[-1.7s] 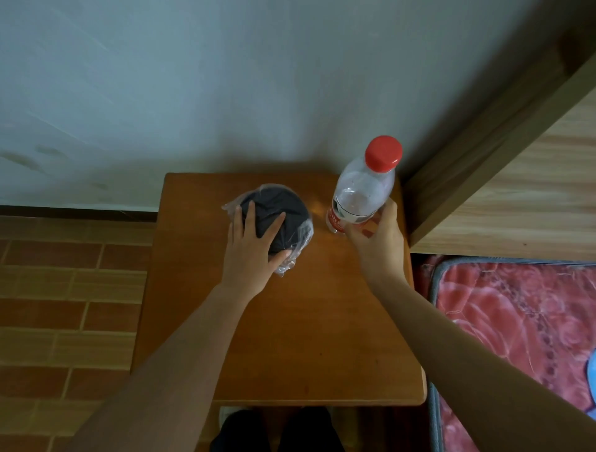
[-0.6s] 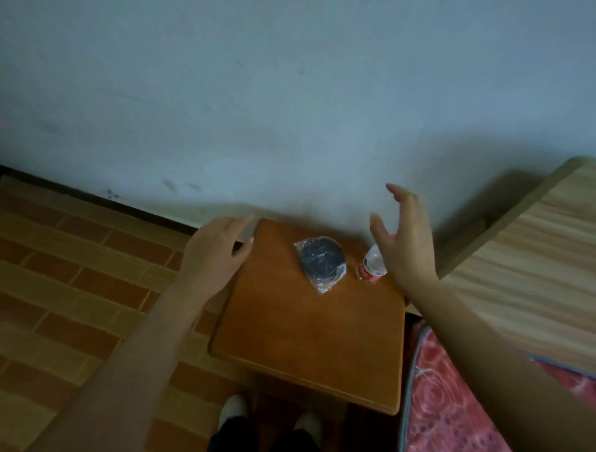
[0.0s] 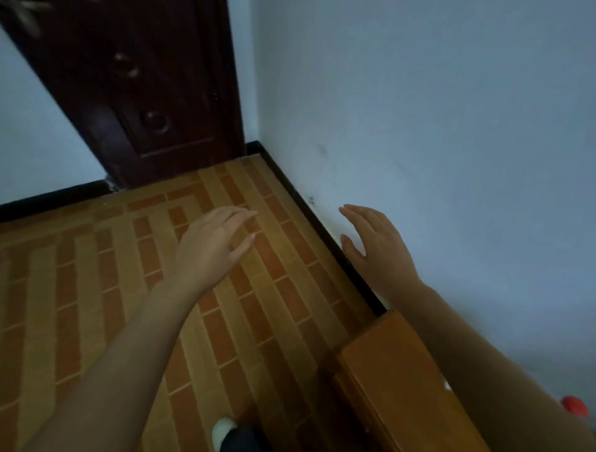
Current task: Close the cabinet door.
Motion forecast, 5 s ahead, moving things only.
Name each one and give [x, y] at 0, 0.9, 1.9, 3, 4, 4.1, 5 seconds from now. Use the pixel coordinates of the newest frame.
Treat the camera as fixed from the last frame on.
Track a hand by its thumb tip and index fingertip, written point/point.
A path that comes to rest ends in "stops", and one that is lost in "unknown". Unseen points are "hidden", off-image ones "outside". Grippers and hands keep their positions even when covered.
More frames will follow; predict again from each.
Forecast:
left hand: [254, 232]/[255, 213] outside outside outside outside outside outside
right hand: [343, 235]/[341, 213] outside outside outside outside outside outside

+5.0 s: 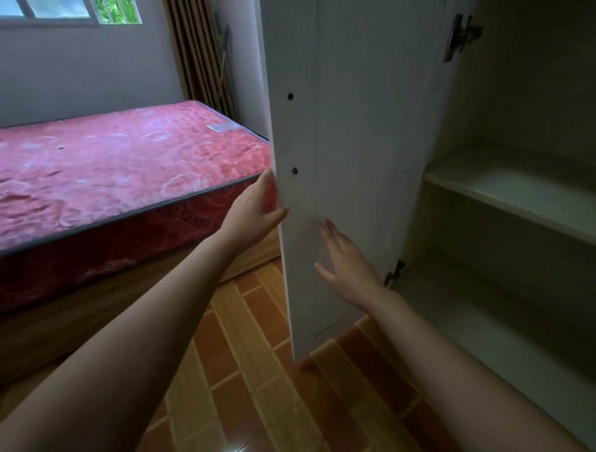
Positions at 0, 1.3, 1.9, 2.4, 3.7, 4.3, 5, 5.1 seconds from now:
white cabinet door with sticker: [346, 149] [417, 182] [554, 199] outside outside outside stops
left hand: [290, 207]/[281, 169] [336, 244]/[366, 203] [463, 263]/[493, 210] [514, 260]/[567, 189] [560, 240]/outside [557, 239]/outside outside outside
right hand: [313, 259]/[320, 215] [361, 309]/[384, 252] [464, 318]/[474, 306] [565, 309]/outside outside outside outside outside

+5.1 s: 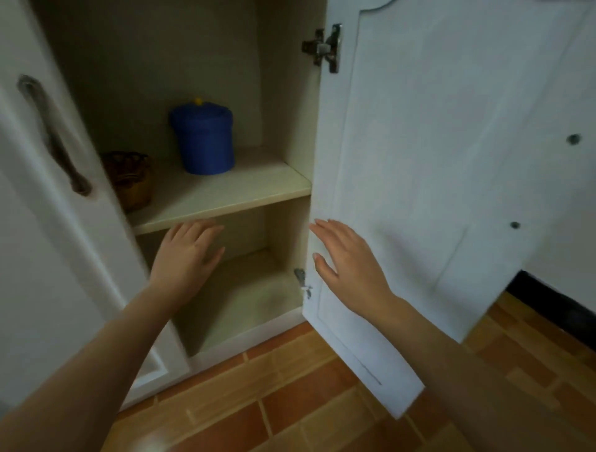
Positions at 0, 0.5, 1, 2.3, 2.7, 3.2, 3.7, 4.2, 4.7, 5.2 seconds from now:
plain white cabinet door: [424, 186] [424, 186] [424, 186] [415, 175] [412, 180] [400, 202] [347, 211] [279, 205] [238, 196] [220, 178]
left hand: [220, 252]/[220, 226] [261, 243]/[254, 224] [271, 239]/[259, 218] [423, 284]/[437, 224] [442, 322]/[437, 244] [442, 359]/[398, 265] [360, 381]/[330, 288] [258, 357]/[236, 294] [188, 324]/[150, 267] [166, 305]/[134, 246]
right hand: [313, 251]/[310, 224] [400, 255]/[401, 233] [392, 253]/[401, 232] [507, 271]/[540, 220] [518, 281]/[531, 229] [466, 316]/[491, 261] [380, 323]/[377, 268] [268, 309]/[248, 256] [171, 262]/[169, 185] [151, 233]/[136, 165]

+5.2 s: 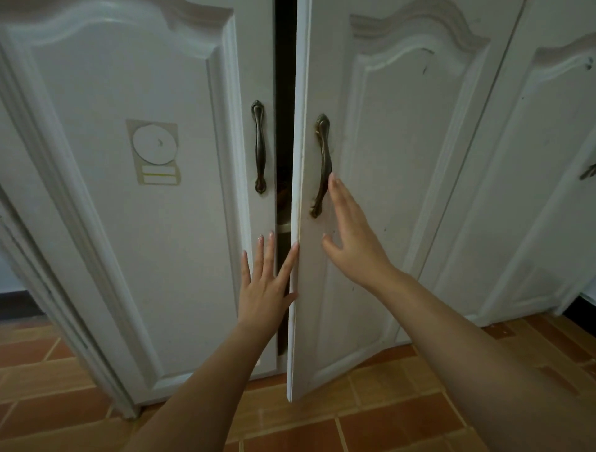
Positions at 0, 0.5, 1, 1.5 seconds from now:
plain white cabinet door: [386, 191] [369, 184] [363, 181] [364, 180]
left hand: [296, 298]/[291, 240] [282, 272]/[278, 221] [278, 264]/[275, 218] [279, 266]/[274, 218]
right hand: [319, 230]/[329, 173] [302, 215]/[307, 161] [290, 212]/[303, 160] [296, 215]/[303, 159]

